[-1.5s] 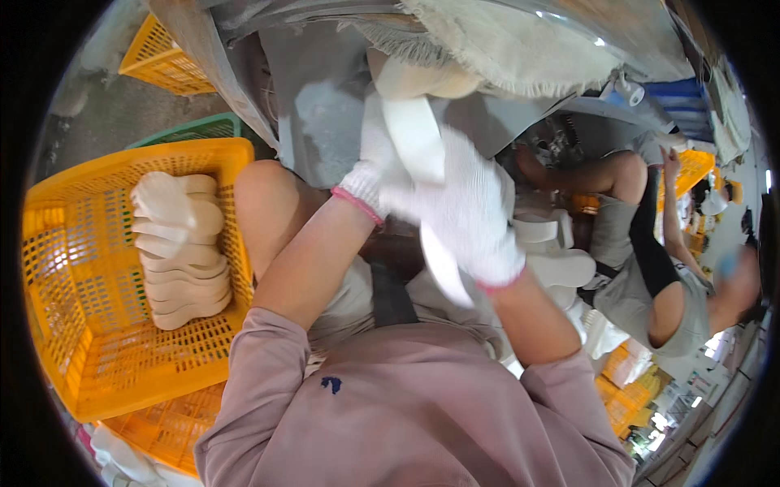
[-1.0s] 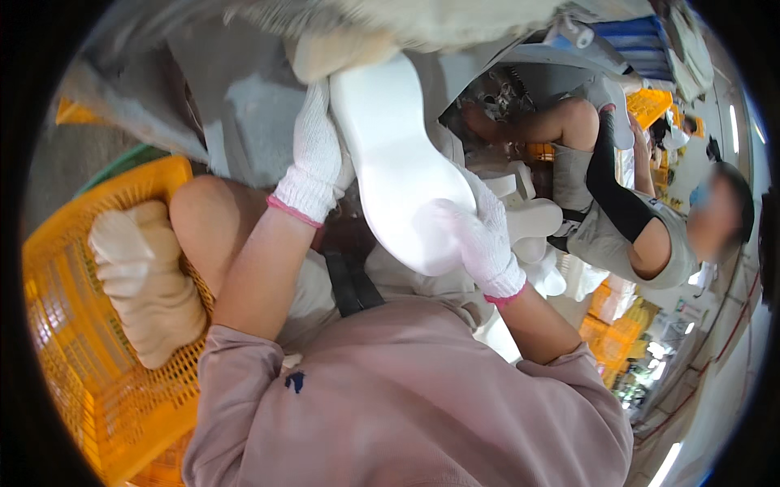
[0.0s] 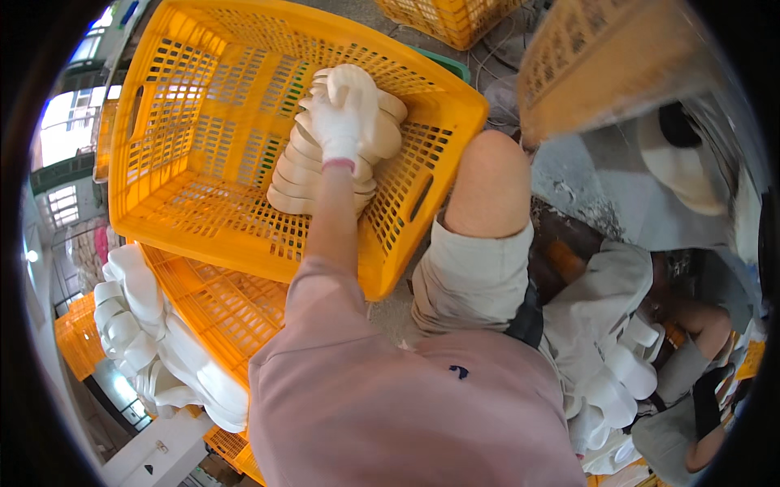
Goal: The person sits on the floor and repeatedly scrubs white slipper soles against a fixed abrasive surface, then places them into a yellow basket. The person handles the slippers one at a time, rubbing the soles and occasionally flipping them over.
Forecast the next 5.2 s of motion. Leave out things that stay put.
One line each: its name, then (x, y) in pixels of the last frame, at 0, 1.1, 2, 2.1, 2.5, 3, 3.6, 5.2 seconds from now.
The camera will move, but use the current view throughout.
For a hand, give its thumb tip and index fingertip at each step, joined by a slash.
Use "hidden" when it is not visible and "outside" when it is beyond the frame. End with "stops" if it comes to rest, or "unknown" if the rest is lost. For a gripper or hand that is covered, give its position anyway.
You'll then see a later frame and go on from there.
white slipper sole: (353, 102) (666, 197) (624, 219) (636, 264) (620, 244) (640, 195) (613, 239) (625, 227)
left hand: (374, 89)/(348, 88) (656, 158)/(654, 153) (656, 209)/(652, 202) (661, 215)/(659, 199) (642, 161)/(664, 198) (646, 184)/(645, 166) (609, 148)/(635, 178) (629, 153)/(656, 192)
right hand: (592, 389)/(584, 387) (698, 250)/(698, 233) (695, 195)/(695, 201) (691, 220)/(697, 215) (622, 291)/(634, 263) (633, 206)/(642, 199) (598, 277)/(632, 251) (605, 280)/(623, 266)

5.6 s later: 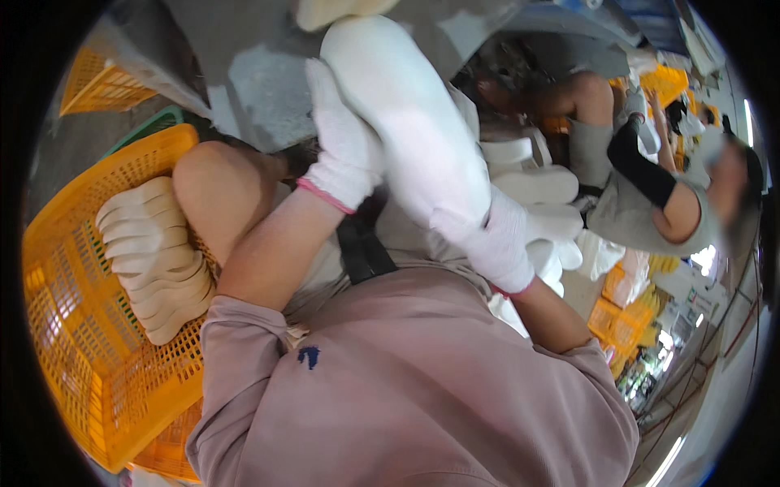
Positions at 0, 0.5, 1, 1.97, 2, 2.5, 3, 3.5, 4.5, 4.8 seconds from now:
white slipper sole: (408, 125) (457, 122) (541, 310) hidden hidden hidden hidden hidden hidden hidden
white slipper sole: hidden hidden hidden (173, 261) (171, 264) (145, 235) (420, 126) (402, 23) (390, 92) (454, 40)
left hand: (309, 76)/(389, 58) (357, 62)/(370, 64) (370, 89)/(365, 87) (176, 210)/(168, 211) (190, 209)/(177, 205) (161, 238)/(124, 233) (373, 117)/(372, 105) (329, 29)/(322, 29) (406, 66)/(385, 63) (443, 43)/(448, 45)
right hand: (433, 210)/(433, 176) (472, 210)/(472, 195) (506, 313)/(506, 306) (466, 166)/(460, 148) (462, 166)/(456, 147) (448, 209)/(442, 188) (485, 183)/(478, 167) (469, 35)/(466, 16) (432, 7)/(441, 4) (457, 112)/(450, 81)

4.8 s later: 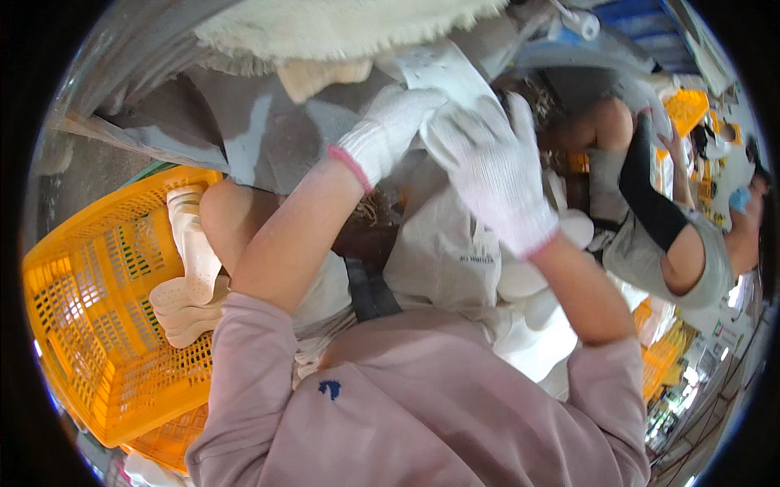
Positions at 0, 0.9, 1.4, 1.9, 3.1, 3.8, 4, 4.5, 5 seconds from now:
white slipper sole: (448, 88) (379, 171) (350, 120) (354, 116) (416, 192) (440, 207) (603, 345) (545, 348) (540, 343)
left hand: (439, 91)/(448, 91) (319, 80)/(375, 83) (336, 88)/(363, 74) (343, 82)/(377, 80) (400, 153)/(382, 120) (351, 120)/(357, 121) (396, 154)/(396, 157) (276, 156)/(277, 135) (351, 212)/(357, 204)
right hand: (449, 163)/(441, 132) (344, 180)/(347, 141) (339, 182)/(357, 135) (319, 140)/(355, 104) (447, 206)/(434, 200) (445, 261)/(463, 228) (577, 356)/(585, 350) (540, 355)/(558, 352) (526, 360)/(541, 355)

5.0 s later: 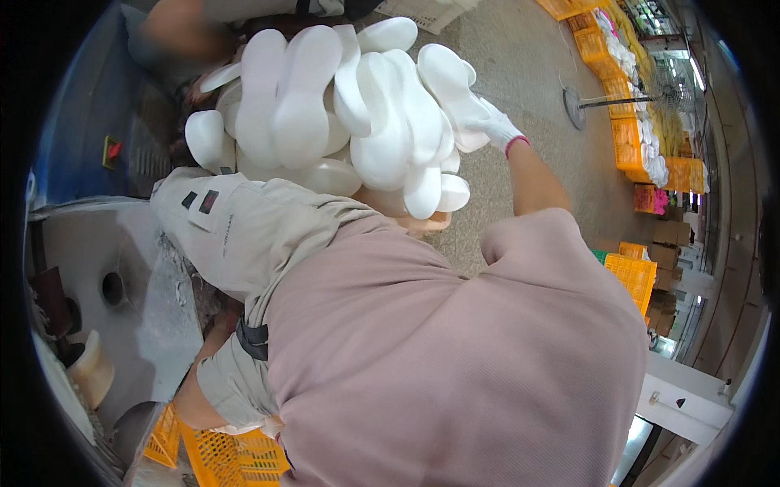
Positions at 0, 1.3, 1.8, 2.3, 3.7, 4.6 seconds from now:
white slipper sole: hidden (291, 451) (161, 311) (82, 299) (99, 298) (120, 348)
left hand: (204, 316)/(204, 303) (283, 442)/(281, 434) (161, 344)/(150, 351) (108, 301)/(98, 288) (97, 274)/(99, 261) (124, 326)/(118, 295)
right hand: (466, 123)/(473, 99) (220, 157)/(193, 142) (138, 229)/(135, 214) (99, 278)/(86, 262) (118, 283)/(94, 281) (137, 352)/(130, 332)

